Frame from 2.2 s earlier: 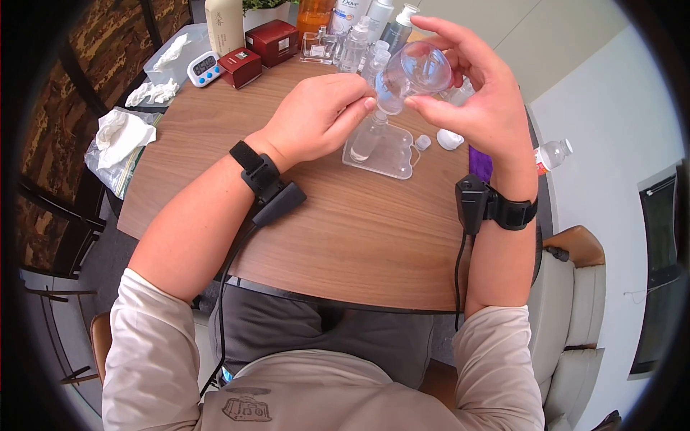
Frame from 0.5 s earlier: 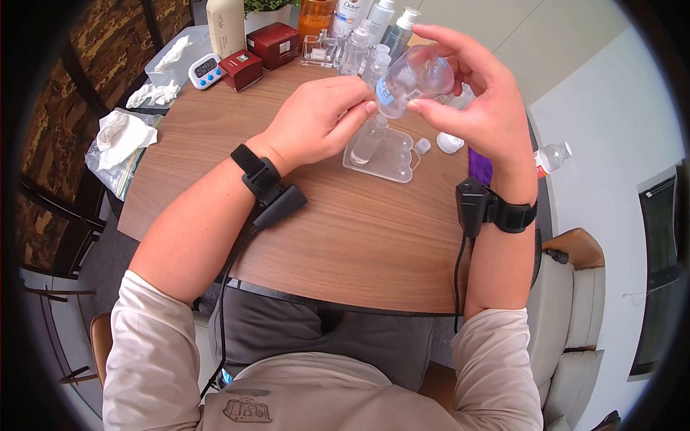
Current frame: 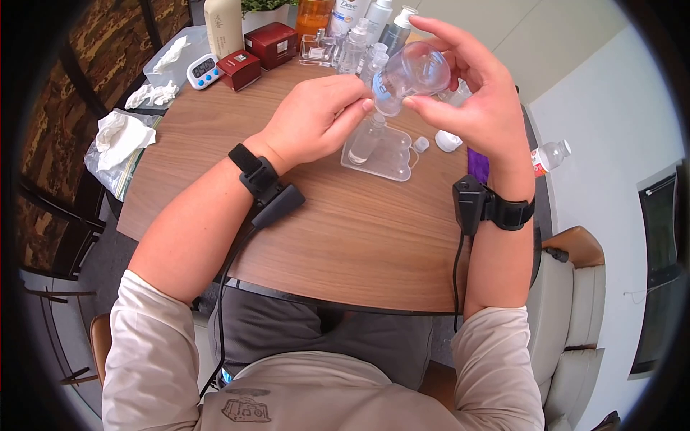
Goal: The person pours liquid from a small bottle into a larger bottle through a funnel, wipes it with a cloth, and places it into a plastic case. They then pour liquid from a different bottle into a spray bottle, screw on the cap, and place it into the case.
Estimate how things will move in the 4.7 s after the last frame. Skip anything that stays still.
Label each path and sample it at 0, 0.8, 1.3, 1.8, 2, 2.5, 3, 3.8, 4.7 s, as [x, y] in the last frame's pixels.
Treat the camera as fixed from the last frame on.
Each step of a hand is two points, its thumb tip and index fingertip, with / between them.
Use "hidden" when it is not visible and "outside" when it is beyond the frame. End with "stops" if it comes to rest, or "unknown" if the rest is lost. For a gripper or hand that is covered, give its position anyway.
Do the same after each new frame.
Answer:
clear bottle with blue label: [411, 75] [413, 75] [413, 75] [414, 76] [415, 75] [413, 75] [415, 75] [413, 76] [425, 71]

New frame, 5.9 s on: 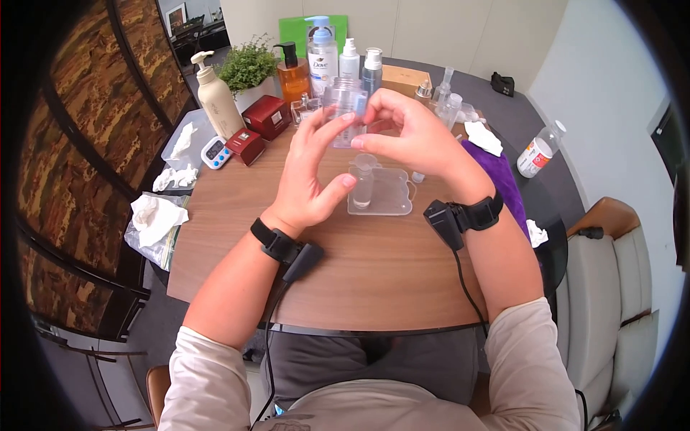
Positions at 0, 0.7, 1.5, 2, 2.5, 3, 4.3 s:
clear bottle with blue label: [345, 111] [323, 117] [327, 120] [353, 149] [358, 150] [346, 156] [341, 151]
white pump cap: [442, 162] [442, 162] [437, 162] [422, 123] [421, 112] [390, 132] [384, 132]
left hand: [357, 180]/[350, 117] [335, 147]/[320, 122] [336, 148]/[314, 117] [353, 179]/[332, 138] [354, 181]/[340, 136] [328, 181]/[324, 133] [332, 170]/[324, 125]
right hand: [355, 141]/[367, 123] [446, 123]/[459, 108] [444, 180]/[441, 156] [433, 136]/[430, 111] [434, 126]/[429, 97] [400, 152]/[381, 109] [394, 153]/[372, 108]

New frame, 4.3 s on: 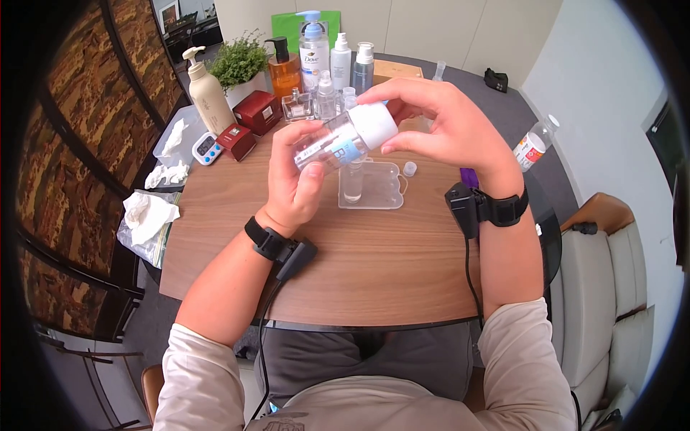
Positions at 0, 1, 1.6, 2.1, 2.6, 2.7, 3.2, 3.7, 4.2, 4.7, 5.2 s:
clear bottle with blue label: [330, 144] [402, 219] [392, 226] [416, 227] [422, 225] [427, 225] [439, 276] [441, 272] [443, 267] [444, 262] [463, 242]
white pump cap: [373, 124] [401, 220] [392, 223] [403, 210] [407, 216] [410, 214] [416, 261] [422, 237] [422, 243] [420, 257] [431, 236]
crumpled white tissue: [473, 131] [473, 131] [470, 128] [431, 198] [436, 213] [449, 210] [433, 267] [442, 243] [452, 250] [452, 253] [495, 226]
left hand: [321, 163]/[312, 119] [404, 251]/[415, 195] [406, 239]/[408, 207] [410, 226]/[420, 184] [409, 228]/[417, 190] [411, 228]/[418, 191] [403, 276]/[430, 250] [417, 263]/[435, 216] [415, 263]/[432, 223] [407, 274]/[431, 252] [421, 254]/[432, 217]
right hand: [383, 146]/[361, 100] [410, 234]/[422, 194] [464, 148]/[465, 145] [452, 245]/[446, 230] [428, 238]/[435, 210] [435, 239]/[445, 209] [442, 253]/[424, 256] [426, 263]/[440, 223] [435, 275]/[439, 230] [461, 241]/[426, 243] [487, 247]/[479, 214]

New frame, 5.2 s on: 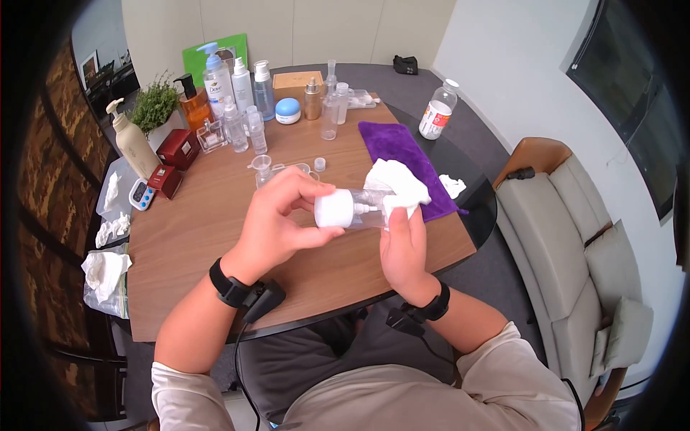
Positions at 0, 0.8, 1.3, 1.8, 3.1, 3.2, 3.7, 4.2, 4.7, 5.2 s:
clear bottle with blue label: [374, 209] [379, 251] [368, 213] [367, 216] [298, 128] [298, 127] [278, 132] stops
white pump cap: [334, 209] [338, 218] [340, 223] [338, 222] [288, 111] stops
crumpled white tissue: [397, 185] [394, 260] [421, 182] [399, 101] hidden hidden hidden [349, 126] stops
small clear funnel: [261, 164] [261, 164] [261, 164] [261, 164] [261, 164] [261, 164] [261, 164] [262, 162] [258, 156] [278, 121]
left hand: [335, 229]/[332, 193] [341, 273]/[358, 270] [325, 241]/[344, 225] [327, 243]/[342, 220] [220, 153]/[229, 150] [222, 154]/[232, 153] [250, 171]/[247, 158] [271, 191]/[258, 172] stops
right hand: [398, 206]/[384, 181] [374, 222]/[376, 260] [416, 175]/[412, 186] [401, 109]/[411, 104] [296, 118]/[285, 105] [296, 117]/[285, 103] [275, 116]/[276, 110] [258, 168]/[250, 143] [259, 157]/[246, 132] [273, 132]/[269, 103]

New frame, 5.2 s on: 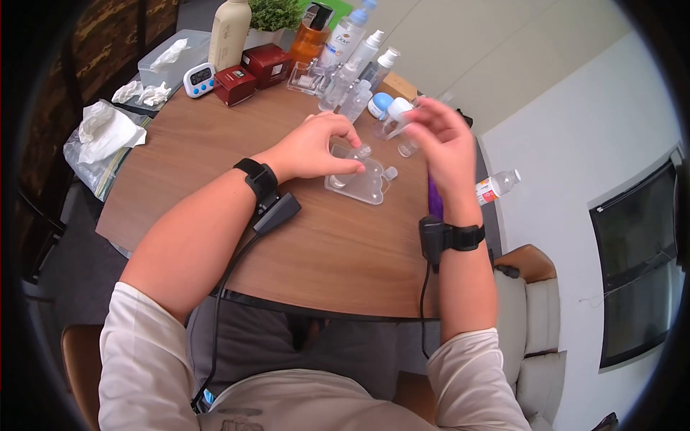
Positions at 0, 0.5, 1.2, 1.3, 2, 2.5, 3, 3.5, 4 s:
small clear funnel: [411, 121] [447, 118] hidden hidden hidden hidden hidden hidden hidden
small translucent cap: [390, 173] [390, 173] [395, 171] [396, 150] [365, 147] [360, 153] [366, 153] [372, 154] [372, 153]
left hand: [357, 170]/[352, 148] [358, 172]/[353, 147] [352, 179]/[347, 150] [353, 178]/[347, 153] [353, 177]/[350, 158] [354, 178]/[349, 163] [364, 181]/[355, 165] [365, 180]/[355, 159] [368, 179]/[361, 152]
right hand: [407, 128]/[415, 101] [446, 115]/[455, 106] [398, 173]/[394, 160] [396, 162]/[391, 143] [368, 160]/[359, 138] [376, 160]/[363, 141] [361, 155]/[379, 154] [451, 130]/[456, 142] [462, 165]/[458, 170]

